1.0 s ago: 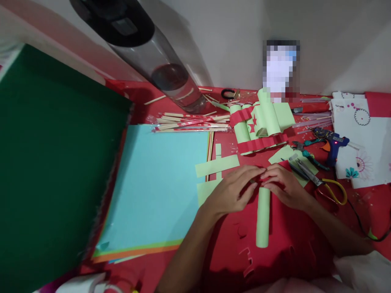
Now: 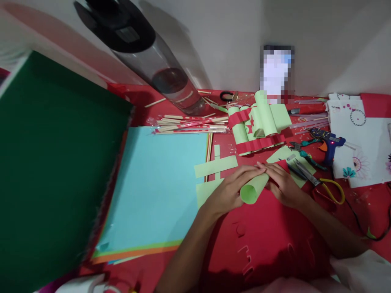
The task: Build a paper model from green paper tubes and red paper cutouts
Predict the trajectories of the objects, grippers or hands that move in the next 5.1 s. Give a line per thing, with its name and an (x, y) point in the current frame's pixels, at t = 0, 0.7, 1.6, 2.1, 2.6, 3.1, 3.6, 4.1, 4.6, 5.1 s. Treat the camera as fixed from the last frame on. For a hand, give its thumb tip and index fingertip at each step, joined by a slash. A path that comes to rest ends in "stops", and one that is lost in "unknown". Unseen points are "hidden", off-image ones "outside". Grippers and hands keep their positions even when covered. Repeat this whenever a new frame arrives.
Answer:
green paper tube: (255, 187) (271, 179) (269, 180) (269, 175) (274, 184) (267, 184) (267, 185) (270, 177) (268, 175) (264, 172)
left hand: (255, 188)/(267, 170) (260, 184)/(267, 170) (261, 181)/(266, 173) (264, 183)/(264, 175) (269, 188)/(267, 174) (269, 187)/(270, 170) (265, 186)/(272, 172) (268, 184)/(269, 171) (270, 183)/(267, 172) (270, 181)/(266, 171)
right hand: (263, 180)/(252, 164) (270, 182)/(261, 154) (266, 186)/(262, 158) (259, 183)/(265, 155) (260, 187)/(268, 153) (261, 188)/(273, 156) (270, 185)/(266, 158) (279, 179)/(264, 159) (299, 168)/(296, 163) (295, 173)/(285, 165)

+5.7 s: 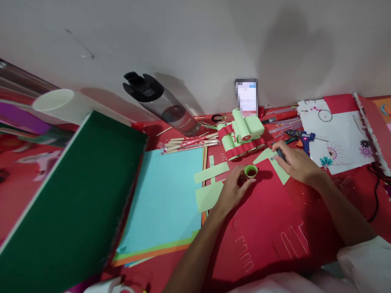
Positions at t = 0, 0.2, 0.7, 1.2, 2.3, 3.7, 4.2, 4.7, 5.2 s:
green paper tube: (250, 171) (250, 172) (249, 174) (251, 176) (250, 176) (249, 171) (209, 160) (235, 163) (234, 162)
gray pen: (281, 155) (270, 163) (269, 163) (267, 166) (268, 167) (268, 167) (266, 169) (269, 164) (268, 163)
left hand: (255, 177)/(252, 171) (255, 178)/(252, 171) (253, 179)/(250, 171) (252, 180)/(251, 170) (252, 181)/(251, 170) (254, 177)/(251, 170) (219, 169)/(220, 166) (230, 171)/(232, 159) (231, 170)/(232, 160)
right hand: (275, 157)/(272, 153) (271, 156)/(265, 157) (260, 165)/(257, 169) (258, 170)/(258, 171) (259, 173)/(261, 174) (260, 174)/(260, 174) (261, 174)/(261, 176) (260, 169)/(263, 170) (260, 167)/(263, 168)

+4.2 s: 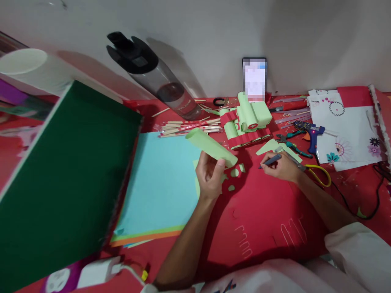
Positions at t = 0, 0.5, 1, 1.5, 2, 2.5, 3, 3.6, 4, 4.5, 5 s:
green paper tube: (212, 147) (237, 153) stops
left hand: (222, 158)/(222, 155) (232, 160)/(235, 148) (234, 159)/(235, 149) (235, 170)/(240, 170) (233, 170)/(240, 168) (230, 174)/(244, 168) (232, 173)/(245, 167) stops
right hand: (264, 166)/(264, 168) (263, 161)/(266, 162) (264, 159)/(266, 160) (263, 159)/(264, 160) (263, 159)/(262, 159) (263, 158)/(264, 159) (262, 159)/(261, 160) (262, 159)/(261, 159) (261, 160)/(260, 160) (260, 162)/(258, 161) (260, 165)/(258, 165)

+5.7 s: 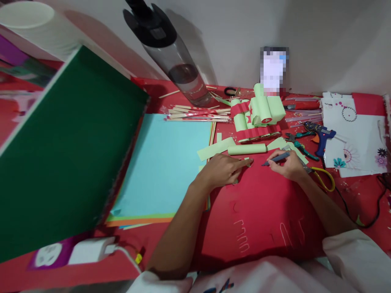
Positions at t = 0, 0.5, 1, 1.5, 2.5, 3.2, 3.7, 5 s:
gray pen: (277, 159) (281, 153) (305, 153) (290, 145) (272, 156) (281, 153) (279, 156) (268, 161)
left hand: (236, 167)/(251, 162) (236, 167)/(251, 161) (235, 162)/(245, 153) (235, 161)/(244, 157) (255, 171)/(251, 170) (249, 164)/(249, 161) (250, 164)/(249, 161) (253, 167)/(249, 166)
right hand: (268, 162)/(269, 164) (272, 154)/(274, 155) (298, 146)/(294, 151) (290, 151)/(282, 150) (258, 171)/(261, 169) (277, 158)/(268, 144) (274, 155)/(264, 154) unknown

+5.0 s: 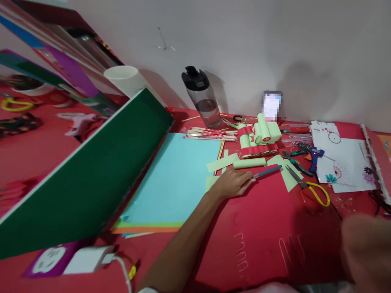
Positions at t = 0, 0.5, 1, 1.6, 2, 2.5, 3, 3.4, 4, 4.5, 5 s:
red paper sheet with cutouts: (263, 225) (263, 225) (263, 225) (263, 225) (263, 225) (258, 219) (256, 228) (255, 229) (255, 229) (255, 229) (254, 234)
yellow-handled scissors: (304, 185) (304, 185) (304, 185) (304, 185) (304, 185) (304, 185) (301, 182) (299, 181) (306, 187) (313, 189) (311, 191)
left hand: (254, 180)/(250, 180) (254, 178)/(250, 178) (250, 175)/(246, 176) (252, 178)/(253, 172) (252, 179)/(254, 170) (253, 179)/(251, 179) (251, 181)/(254, 183) (251, 182)/(254, 183) (251, 182)/(252, 183) (250, 182)/(252, 182) (252, 185)/(249, 189)

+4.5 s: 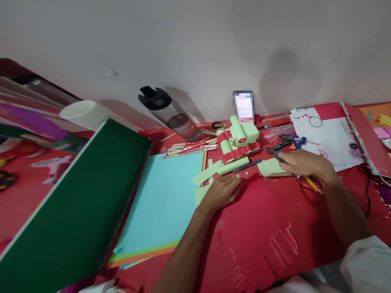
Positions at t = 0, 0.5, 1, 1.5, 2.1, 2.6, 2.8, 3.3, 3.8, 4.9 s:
red paper sheet with cutouts: (250, 229) (250, 233) (251, 231) (243, 230) (249, 210) (234, 203) (233, 187) (232, 154) (216, 133) (233, 145)
yellow-handled scissors: (299, 177) (298, 179) (296, 168) (283, 161) (277, 164) (277, 166) (274, 163) (293, 163) (297, 184) (281, 161)
left hand: (239, 184)/(242, 184) (239, 188)/(239, 191) (236, 185)/(233, 191) (213, 186)/(214, 189) (211, 176)/(212, 173) (203, 172)/(204, 169) unknown
right hand: (281, 164)/(285, 166) (279, 166)/(287, 172) (274, 161)/(278, 164) (273, 145)/(276, 156) (271, 166)/(269, 166) (272, 168)/(268, 169) (272, 164)/(266, 168) (296, 168)/(282, 168) (290, 178)/(271, 174) (282, 157)/(279, 139)

